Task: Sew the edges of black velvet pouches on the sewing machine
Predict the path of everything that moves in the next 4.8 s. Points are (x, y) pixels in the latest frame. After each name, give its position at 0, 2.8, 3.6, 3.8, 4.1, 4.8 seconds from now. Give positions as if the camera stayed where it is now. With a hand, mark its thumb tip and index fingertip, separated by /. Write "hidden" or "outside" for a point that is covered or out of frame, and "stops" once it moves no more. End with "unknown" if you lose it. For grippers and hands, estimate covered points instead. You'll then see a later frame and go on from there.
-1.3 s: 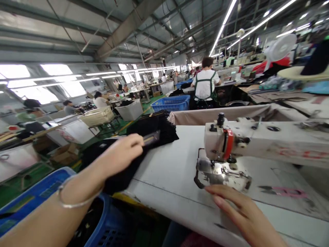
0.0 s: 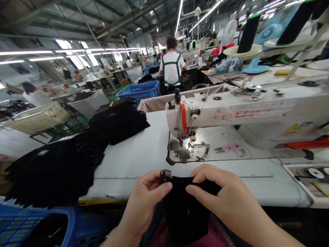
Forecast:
black velvet pouch: (186, 208) (166, 156) (163, 154) stops
left hand: (173, 183)/(170, 176) (184, 136)/(184, 132) (177, 154)/(184, 152) (178, 154)/(184, 152) (177, 154)/(183, 152) (177, 155)/(186, 150)
right hand: (189, 187)/(196, 192) (186, 162)/(182, 161) unknown

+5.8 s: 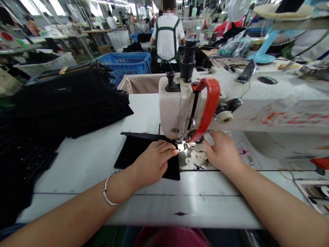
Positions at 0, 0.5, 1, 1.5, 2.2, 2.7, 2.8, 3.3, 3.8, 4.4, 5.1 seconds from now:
black velvet pouch: (148, 156) (148, 156) (148, 154) (150, 143) (151, 142) (148, 132) (148, 131) (147, 176) (153, 185) (155, 174) (162, 186)
left hand: (166, 159)/(179, 154) (173, 171)/(178, 155) (173, 171)/(181, 162) (174, 160)/(181, 156) (172, 162)/(178, 161) (170, 146)/(175, 148) (170, 145)/(175, 146) (168, 154)/(175, 150) (169, 162)/(176, 150) (142, 162)/(147, 160) (174, 227)/(182, 223)
right hand: (200, 137)/(199, 136) (198, 159)/(192, 149) (184, 184)/(180, 184) (183, 177)/(174, 176) (189, 170)/(178, 165) (185, 162)/(177, 154) (185, 163)/(177, 155) (186, 164)/(179, 160) (186, 165)/(180, 161) (175, 162)/(176, 161) (196, 240)/(187, 232)

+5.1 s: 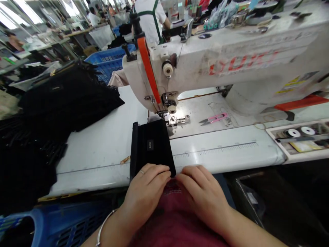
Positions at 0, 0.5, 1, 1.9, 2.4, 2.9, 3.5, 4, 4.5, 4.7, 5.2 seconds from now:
black velvet pouch: (153, 152) (154, 151) (153, 151) (152, 152) (151, 149) (149, 135) (148, 124) (141, 113) (140, 112) (140, 111) (136, 130)
left hand: (166, 178)/(172, 174) (166, 177)/(173, 174) (168, 180)/(174, 173) (162, 184)/(173, 175) (168, 152)/(171, 136) (163, 162)/(169, 159) (160, 140)/(166, 139) (160, 126)/(163, 126) (159, 123)/(163, 124) (159, 122)/(163, 124) (156, 125)/(160, 124)
right hand: (183, 183)/(176, 180) (180, 179)/(174, 177) (183, 183)/(179, 179) (179, 180)/(175, 180) (177, 174)/(170, 178) (171, 154)/(166, 159) (170, 142)/(165, 140) (171, 131)/(166, 127) stops

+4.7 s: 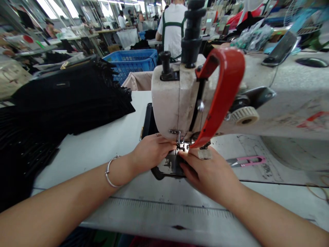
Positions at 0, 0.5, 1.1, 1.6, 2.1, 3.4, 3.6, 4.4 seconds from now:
black velvet pouch: (152, 128) (143, 151) (150, 170) (151, 171) (150, 164) (149, 143) (148, 144) (146, 137)
left hand: (173, 147)/(176, 149) (168, 151)/(172, 148) (173, 164)/(180, 156) (171, 185)/(173, 178) (173, 186)/(180, 172) (176, 163)/(180, 162) (177, 163)/(180, 162) (175, 152)/(180, 154)
right hand: (184, 162)/(179, 155) (185, 163)/(179, 155) (188, 166)/(181, 161) (189, 175)/(180, 170) (190, 173)/(180, 167) (185, 166)/(180, 165) (185, 166)/(182, 166) (187, 157)/(182, 156)

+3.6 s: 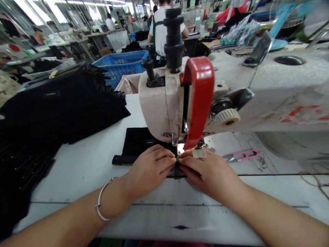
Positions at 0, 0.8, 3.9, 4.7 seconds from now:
black velvet pouch: (145, 147) (143, 140) hidden hidden
left hand: (175, 163)/(178, 162) (173, 153)/(177, 154) unknown
right hand: (184, 166)/(181, 166) (185, 156)/(180, 156) (167, 217)/(161, 202) outside

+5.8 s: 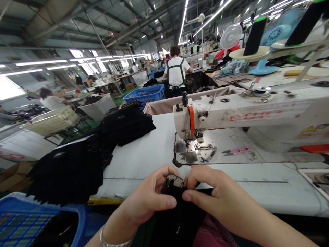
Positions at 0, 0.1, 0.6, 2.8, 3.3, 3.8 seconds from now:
black velvet pouch: (179, 216) (179, 216) (184, 211) (162, 172) (167, 172) (170, 158)
left hand: (179, 205)/(179, 183) (178, 205)/(179, 185) (176, 188)/(175, 180) (177, 150)/(177, 152) (183, 148)/(183, 150) (187, 141)/(187, 138)
right hand: (186, 194)/(193, 198) (186, 194)/(194, 198) (191, 189)/(199, 194) unknown

